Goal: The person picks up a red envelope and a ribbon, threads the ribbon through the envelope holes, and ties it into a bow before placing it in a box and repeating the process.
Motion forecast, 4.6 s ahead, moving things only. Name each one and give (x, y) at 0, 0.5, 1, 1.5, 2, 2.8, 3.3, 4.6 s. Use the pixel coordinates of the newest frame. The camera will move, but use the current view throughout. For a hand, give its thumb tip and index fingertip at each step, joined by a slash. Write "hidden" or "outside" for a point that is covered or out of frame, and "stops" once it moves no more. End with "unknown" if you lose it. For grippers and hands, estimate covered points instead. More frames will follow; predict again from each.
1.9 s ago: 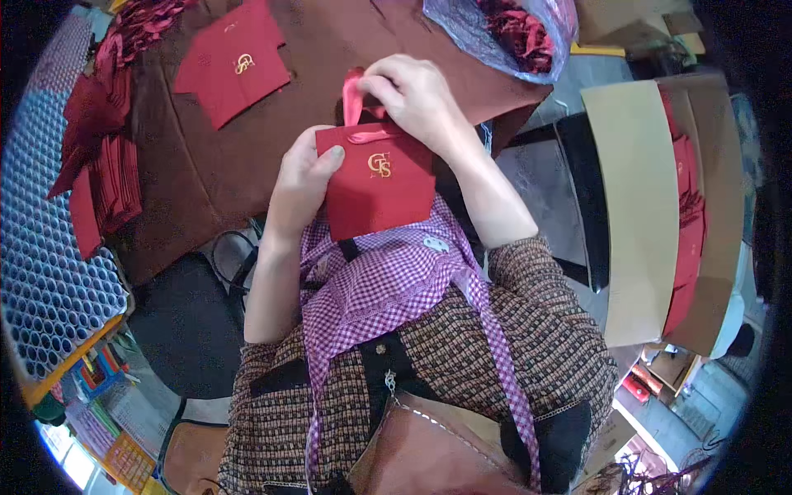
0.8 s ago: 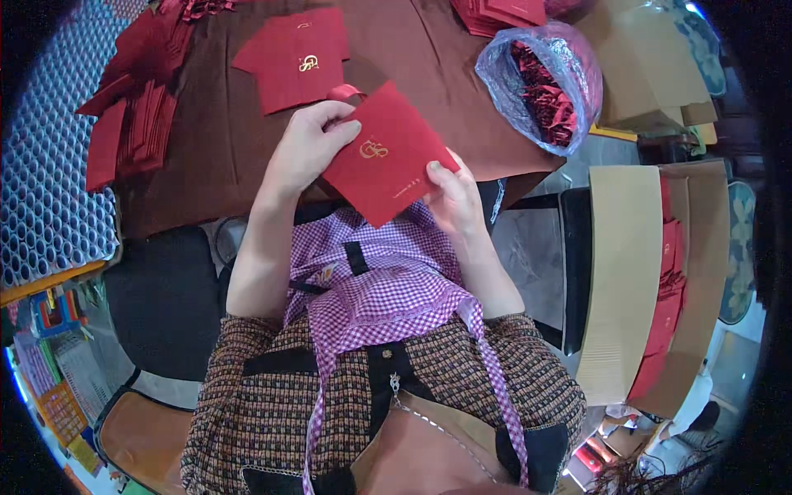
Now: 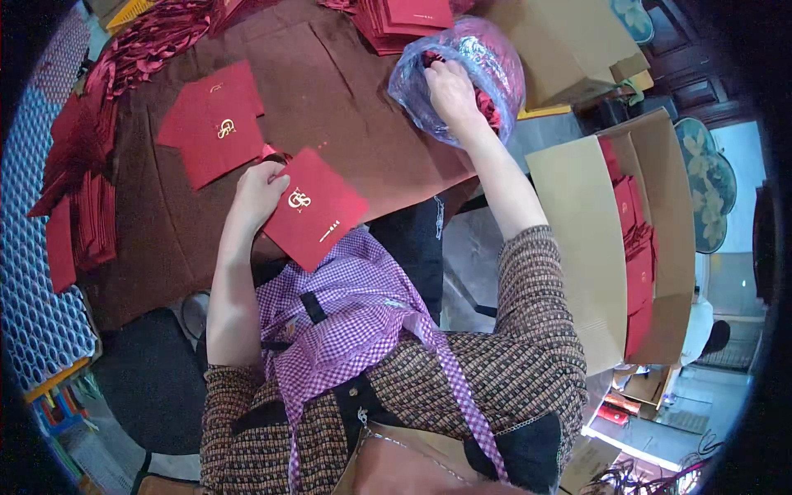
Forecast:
red paper gift bag with gold logo: (311, 209) (314, 210) (317, 205) (315, 205) (315, 207) (315, 210) (315, 209) (336, 220)
red satin ribbon: hidden hidden hidden (355, 127) (357, 117) (350, 124) (350, 126) (324, 176)
left hand: (284, 177)/(282, 172) (286, 178)/(284, 173) (295, 177)/(294, 172) (294, 175)/(294, 171) (294, 175)/(289, 169) (295, 176)/(289, 172) (299, 176)/(298, 170) (272, 163)/(275, 174)
right hand: (434, 80)/(432, 78) (429, 60)/(431, 58) (410, 73)/(412, 68) (328, 189)/(321, 179) (321, 164)/(319, 158) (316, 168)/(319, 166) (318, 168)/(322, 164) (341, 177)/(336, 173)

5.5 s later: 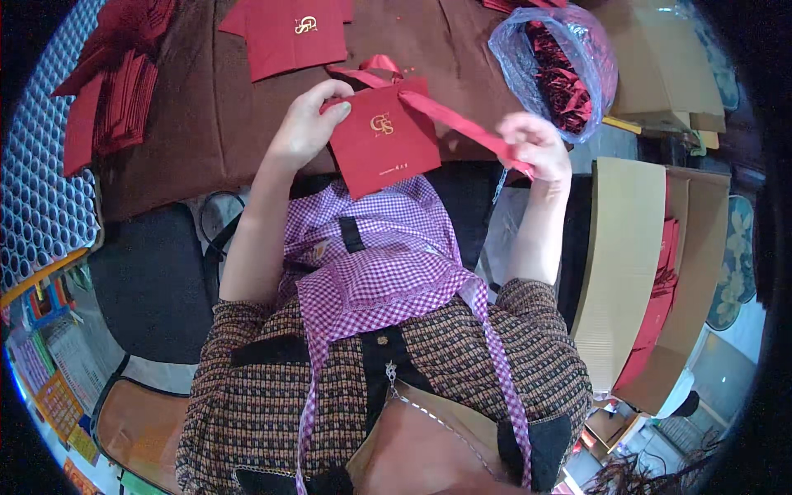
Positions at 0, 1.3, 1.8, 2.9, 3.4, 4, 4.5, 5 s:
red paper gift bag with gold logo: (384, 136) (401, 164) (399, 156) (400, 152) (402, 145) (401, 143) (401, 142) (403, 135)
red satin ribbon: (458, 124) (396, 102) (396, 98) (429, 111) (426, 108) stops
left hand: (347, 109)/(351, 97) (365, 142)/(376, 121) (359, 138)/(371, 118) (371, 131)/(373, 116) stops
right hand: (512, 148)/(498, 125) (411, 108)/(406, 103) (413, 102)/(409, 98) (413, 132)/(407, 133) (396, 135)/(402, 133) (393, 130)/(404, 129) stops

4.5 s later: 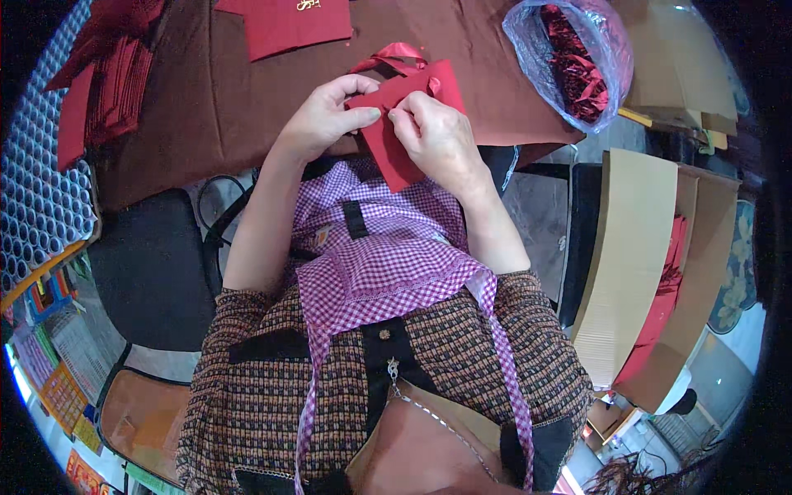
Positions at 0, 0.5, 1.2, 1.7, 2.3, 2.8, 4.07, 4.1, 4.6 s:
red paper gift bag with gold logo: (408, 124) (411, 116) (421, 110) (421, 105) (417, 108) (419, 107) (427, 135) (428, 134) (432, 95)
red satin ribbon: (434, 88) (439, 84) (440, 81) (430, 74) (422, 73) (422, 72) (426, 140) (427, 139) (441, 112)
left hand: (377, 114)/(381, 94) (376, 111)/(376, 94) (383, 108)/(377, 98) (363, 98)/(365, 79) (363, 100)/(362, 83) (366, 102)/(363, 90) (391, 120)/(397, 114) (391, 120)/(396, 114) (373, 95)/(376, 91)
right hand: (395, 114)/(407, 112) (396, 109)/(407, 108) (401, 106)/(410, 107) (393, 98)/(402, 100) (390, 98)/(398, 98) (383, 97)/(399, 103) (430, 107)/(426, 104) (431, 107)/(427, 104) (493, 75)/(495, 47)

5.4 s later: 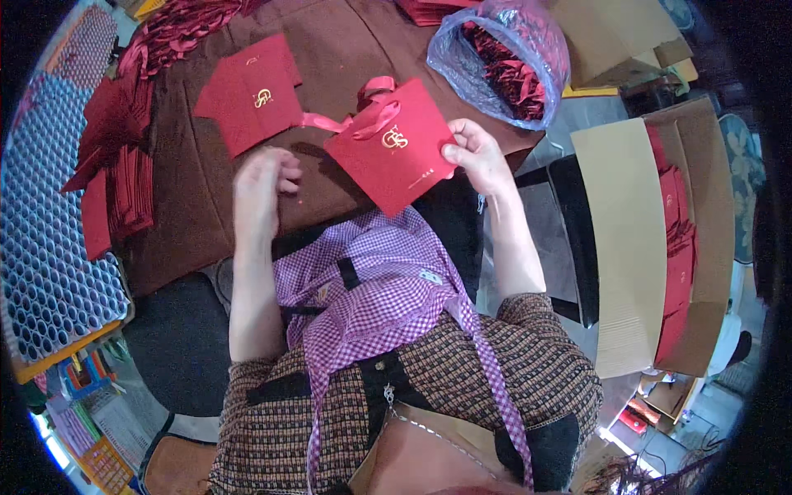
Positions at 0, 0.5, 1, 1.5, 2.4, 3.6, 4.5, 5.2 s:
red paper gift bag with gold logo: (392, 146) (383, 223) (326, 145) outside outside outside stops
red paper gift bag with gold logo: (256, 105) (256, 105) (256, 105) (256, 105) (256, 105) (255, 106) (350, 136) (349, 159)
red satin ribbon: (376, 121) (386, 197) (297, 119) hidden hidden hidden hidden hidden
left hand: (272, 151)/(285, 152) (359, 209)/(369, 190) (284, 139)/(290, 121) (340, 141)/(340, 132) (353, 141)/(351, 135) (282, 135)/(231, 123) (310, 123)/(302, 116) (313, 139)/(306, 132)
right hand: (443, 148)/(443, 135) (424, 176)/(394, 161) (397, 160)/(382, 91) outside outside (304, 90)/(307, 81) (358, 73)/(345, 61) (416, 115)/(410, 113)

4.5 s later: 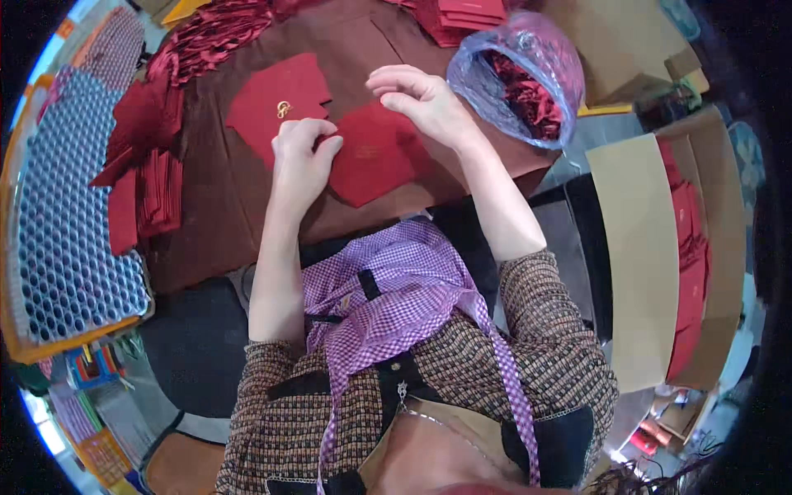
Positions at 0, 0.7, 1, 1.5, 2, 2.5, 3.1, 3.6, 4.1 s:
red paper gift bag with gold logo: (375, 153) (374, 175) (374, 183) (379, 181) (380, 184) (374, 184) (375, 189) stops
red satin ribbon: hidden hidden hidden hidden hidden (413, 196) (433, 193) (378, 151) (379, 152)
left hand: (338, 139)/(330, 133) (339, 155)/(333, 148) (338, 161)/(334, 151) (343, 159)/(338, 151) (344, 163)/(340, 154) (340, 160)/(336, 152) (360, 162)/(348, 153) (363, 162)/(357, 149) (366, 160)/(360, 154)
right hand: (383, 95)/(371, 83) (436, 135)/(431, 133) (491, 83)/(488, 76) (490, 52)/(488, 47) (463, 74)/(462, 69) (397, 142)/(398, 129) (407, 143)/(399, 132) (385, 152)/(387, 149) (387, 153)/(390, 151)

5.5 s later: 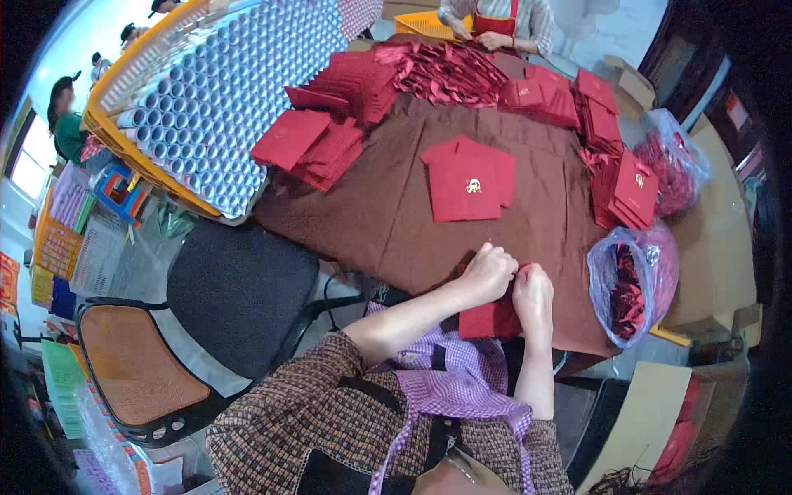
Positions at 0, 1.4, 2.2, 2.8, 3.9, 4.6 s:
red paper gift bag with gold logo: (493, 304) (494, 313) (501, 307) (504, 310) (517, 291) (511, 302)
red satin ribbon: hidden (517, 285) (517, 318) (527, 311) (515, 296) (546, 294)
left hand: (510, 277)/(510, 276) (505, 287)/(502, 285) (490, 276)/(488, 266) (493, 284)/(495, 281) (495, 276)/(497, 265) (497, 282)/(498, 269)
right hand: (525, 272)/(525, 277) (519, 295)/(519, 289) (531, 276)/(533, 273) (533, 270)/(536, 273) (516, 334)/(526, 330) (556, 337)/(565, 314)

